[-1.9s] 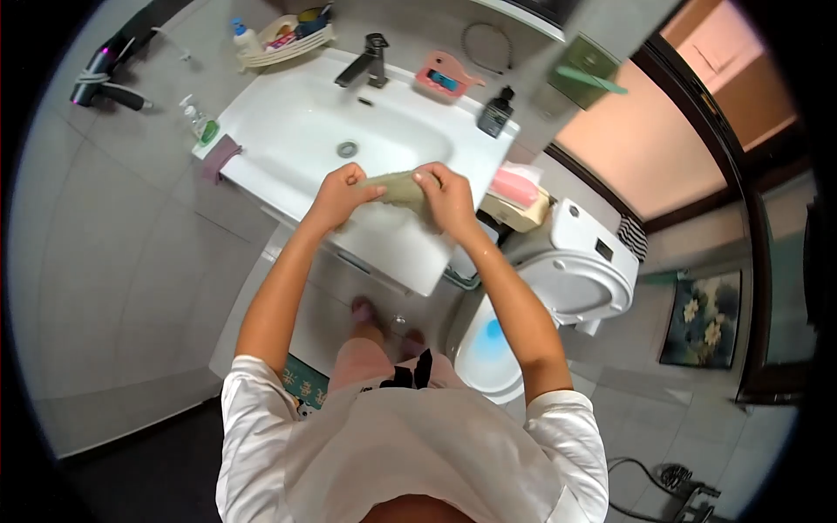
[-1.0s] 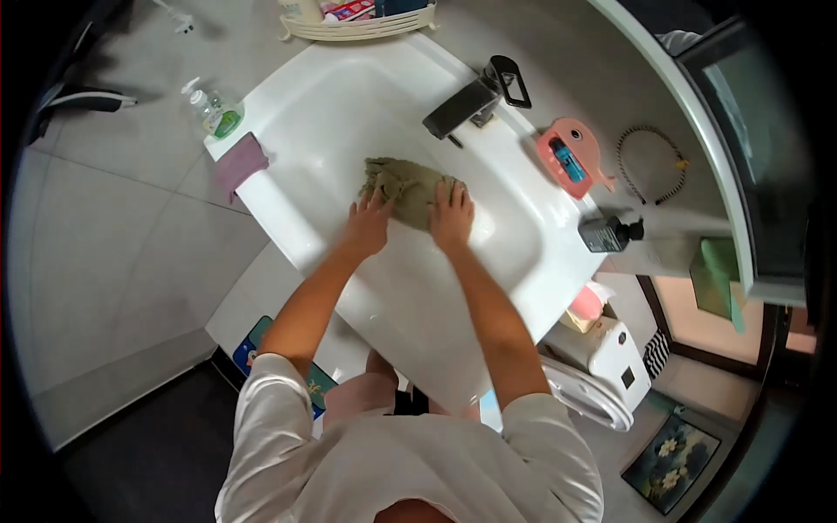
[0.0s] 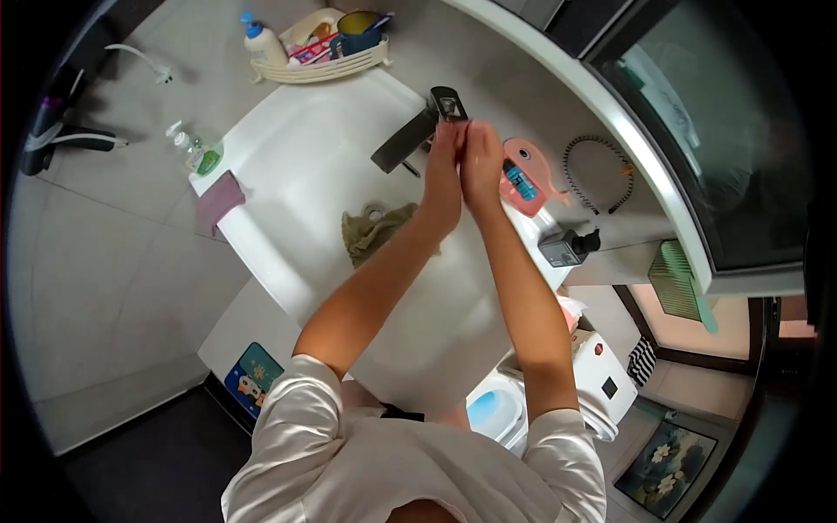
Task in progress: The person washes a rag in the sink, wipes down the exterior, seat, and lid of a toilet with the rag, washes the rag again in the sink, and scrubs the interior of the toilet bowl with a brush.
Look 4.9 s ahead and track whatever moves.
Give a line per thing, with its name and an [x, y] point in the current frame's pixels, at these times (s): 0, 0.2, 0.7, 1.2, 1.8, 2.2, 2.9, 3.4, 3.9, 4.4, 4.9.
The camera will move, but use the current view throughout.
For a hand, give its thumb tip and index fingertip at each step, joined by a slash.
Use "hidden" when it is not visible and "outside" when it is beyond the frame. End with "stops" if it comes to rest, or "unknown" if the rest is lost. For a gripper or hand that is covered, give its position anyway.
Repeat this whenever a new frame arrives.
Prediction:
olive green rag: [374, 231] [374, 231] [354, 248] [366, 248] [380, 248] [381, 251] [383, 251] [378, 253] [373, 216] [382, 244] [366, 235]
left hand: [435, 127]/[463, 121] [447, 132]/[470, 124] [345, 255]/[341, 250] [380, 246]/[377, 244] [379, 246]/[375, 223] [373, 251]/[370, 235] [358, 271]/[361, 255] [365, 268]/[358, 259] [333, 217]/[330, 208] [360, 250]/[353, 227] [354, 239]/[348, 239]
right hand: [476, 122]/[459, 136] [477, 120]/[464, 137] [375, 254]/[374, 238] [365, 230]/[371, 233] [384, 236]/[380, 223] [389, 238]/[388, 232] [411, 266]/[409, 255] [401, 241]/[406, 239] [421, 198]/[425, 192] [405, 234]/[406, 217] [375, 242]/[383, 235]

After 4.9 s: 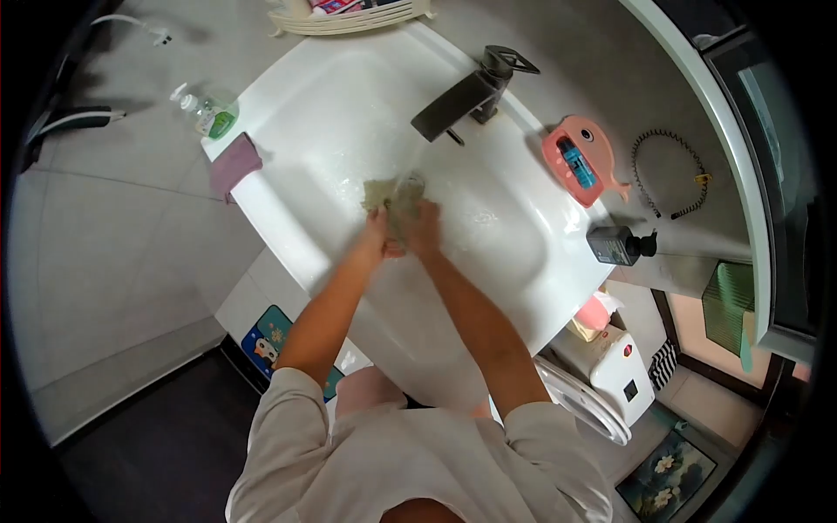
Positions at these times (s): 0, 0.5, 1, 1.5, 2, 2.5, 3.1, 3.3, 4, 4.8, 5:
olive green rag: [398, 205] [404, 221] [373, 221] [413, 210] [377, 226] [409, 214] [391, 225] [398, 222] [422, 209] [427, 216] [398, 212]
left hand: [384, 210]/[377, 208] [381, 203]/[391, 203] [378, 197]/[393, 207] [371, 212]/[370, 206] [388, 199]/[404, 208] [400, 227]/[394, 202] [394, 196]/[413, 204] [406, 201]/[421, 207] [422, 233]/[426, 202] [415, 231]/[422, 204] [379, 233]/[377, 209]
right hand: [408, 215]/[417, 206] [421, 193]/[427, 195] [367, 225]/[375, 216] [428, 200]/[434, 194] [370, 229]/[381, 224] [431, 216]/[436, 196] [386, 225]/[396, 224] [401, 208]/[407, 215] [441, 216]/[449, 187] [463, 187]/[472, 157] [417, 226]/[419, 205]

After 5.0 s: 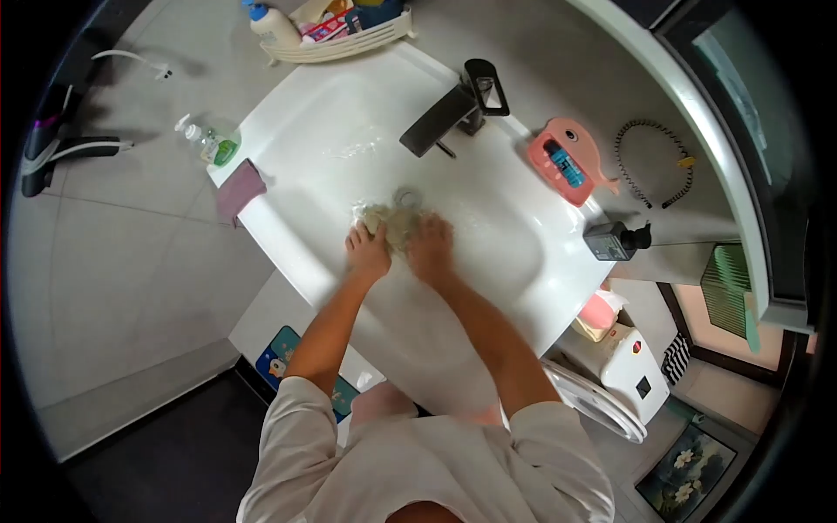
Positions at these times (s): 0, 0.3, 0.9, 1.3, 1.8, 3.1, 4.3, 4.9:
olive green rag: [398, 228] [404, 226] [446, 273] [437, 282] [440, 340] outside outside [483, 517]
left hand: [381, 248]/[378, 226] [390, 224]/[399, 238] [440, 237]/[455, 243] [442, 304]/[443, 288] [437, 347]/[436, 325] outside [476, 515]/[475, 509] [466, 513]/[465, 511]
right hand: [417, 239]/[418, 219] [409, 230]/[416, 215] [445, 235]/[437, 231] [435, 249]/[432, 258] [469, 339]/[461, 336] outside outside outside

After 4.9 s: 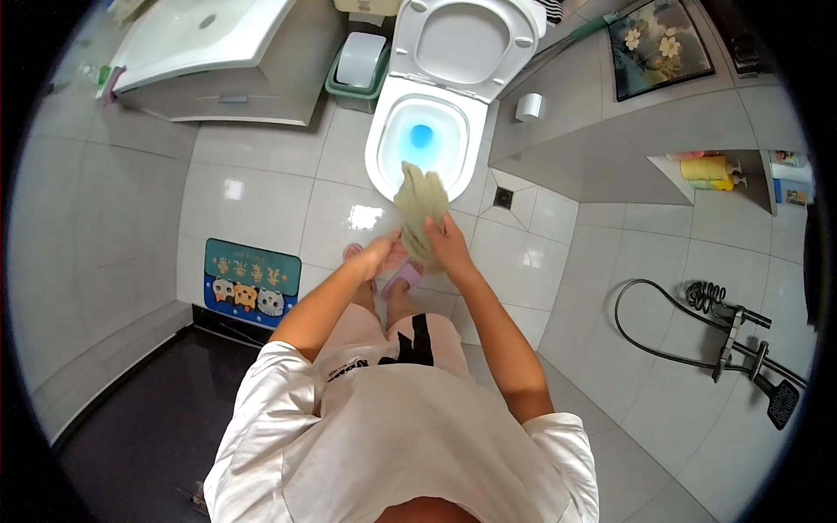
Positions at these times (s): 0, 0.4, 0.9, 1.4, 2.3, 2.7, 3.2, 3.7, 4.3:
olive green rag: [421, 213] [414, 229] [405, 216] [403, 198] [461, 174] [465, 169] [475, 115] [441, 195] [370, 146]
left hand: [401, 231]/[410, 242] [382, 219]/[381, 222] [361, 212]/[365, 196] [359, 190]/[354, 181] [434, 194]/[441, 187] [445, 194]/[450, 182] [436, 179]/[439, 170] [427, 181]/[432, 175] [350, 160]/[351, 151]
right hand: [429, 217]/[428, 212] [437, 215]/[429, 211] [432, 219]/[436, 213] [445, 204]/[454, 198] [454, 190]/[460, 183] [459, 176]/[473, 165] [475, 119]/[486, 111] [432, 204]/[441, 191] [364, 163]/[359, 150]

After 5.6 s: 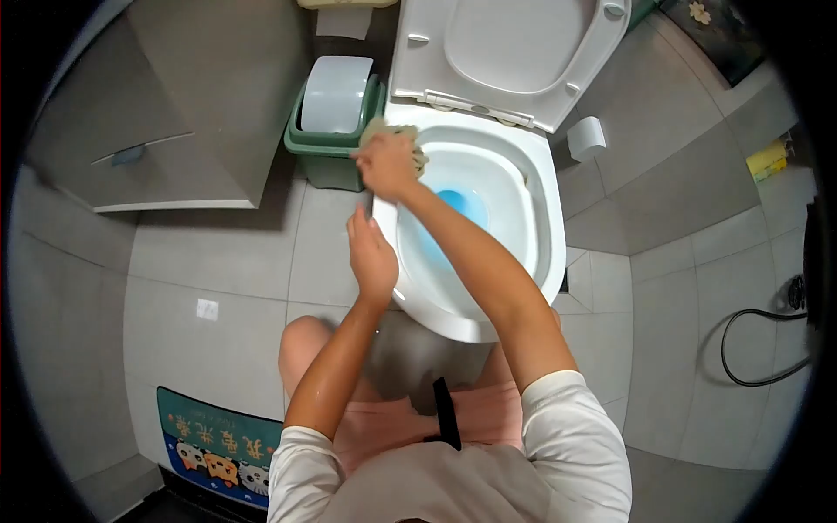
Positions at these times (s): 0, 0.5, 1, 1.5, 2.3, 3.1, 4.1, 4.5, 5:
olive green rag: [394, 146] [387, 228] [359, 230] [379, 212] [372, 153] [368, 191] [369, 245] [385, 279] [374, 272]
left hand: [374, 223]/[364, 207] [368, 228]/[369, 217] [361, 225]/[367, 212] [380, 193]/[385, 195] [375, 159]/[377, 141] [365, 204]/[372, 189] [399, 262]/[383, 243] [402, 285]/[396, 273] [393, 279]/[381, 265]
right hand: [366, 160]/[358, 155] [402, 223]/[387, 203] [368, 263]/[373, 223] [360, 263]/[365, 218] [361, 266]/[368, 219] [361, 269]/[369, 225] [361, 320]/[352, 280] [369, 342]/[367, 313] [341, 319]/[343, 290]

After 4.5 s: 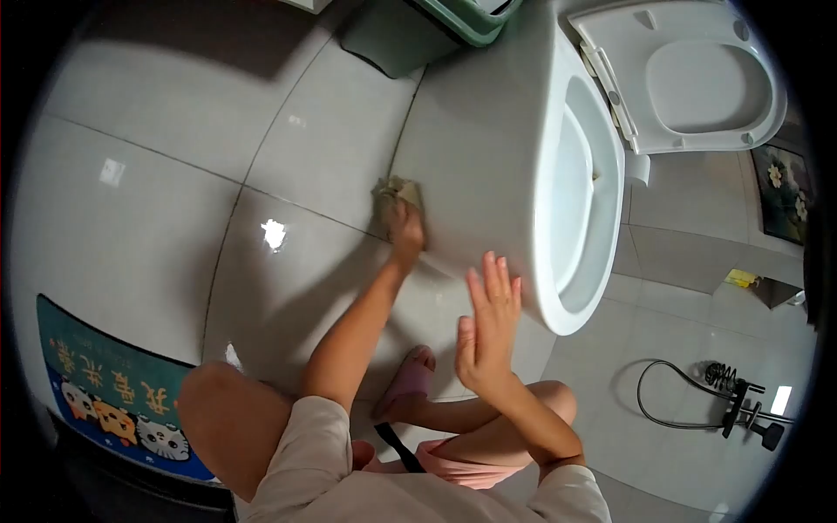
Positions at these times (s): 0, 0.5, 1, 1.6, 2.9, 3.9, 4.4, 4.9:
olive green rag: [396, 199] [403, 189] [390, 198] [406, 202] [382, 201] [486, 244] [576, 316] [491, 294]
left hand: [417, 216]/[413, 198] [427, 208]/[420, 184] [380, 199]/[411, 198] [348, 206]/[379, 203] [302, 201]/[331, 192] [434, 215]/[447, 200] [557, 351]/[582, 333] [491, 336]/[523, 336]
right hand: [465, 316]/[474, 270] [457, 275]/[465, 224] [375, 229]/[378, 200] [404, 231]/[401, 196] [389, 224]/[387, 198] [487, 298]/[481, 260] [541, 318]/[581, 323] [479, 292]/[497, 291]

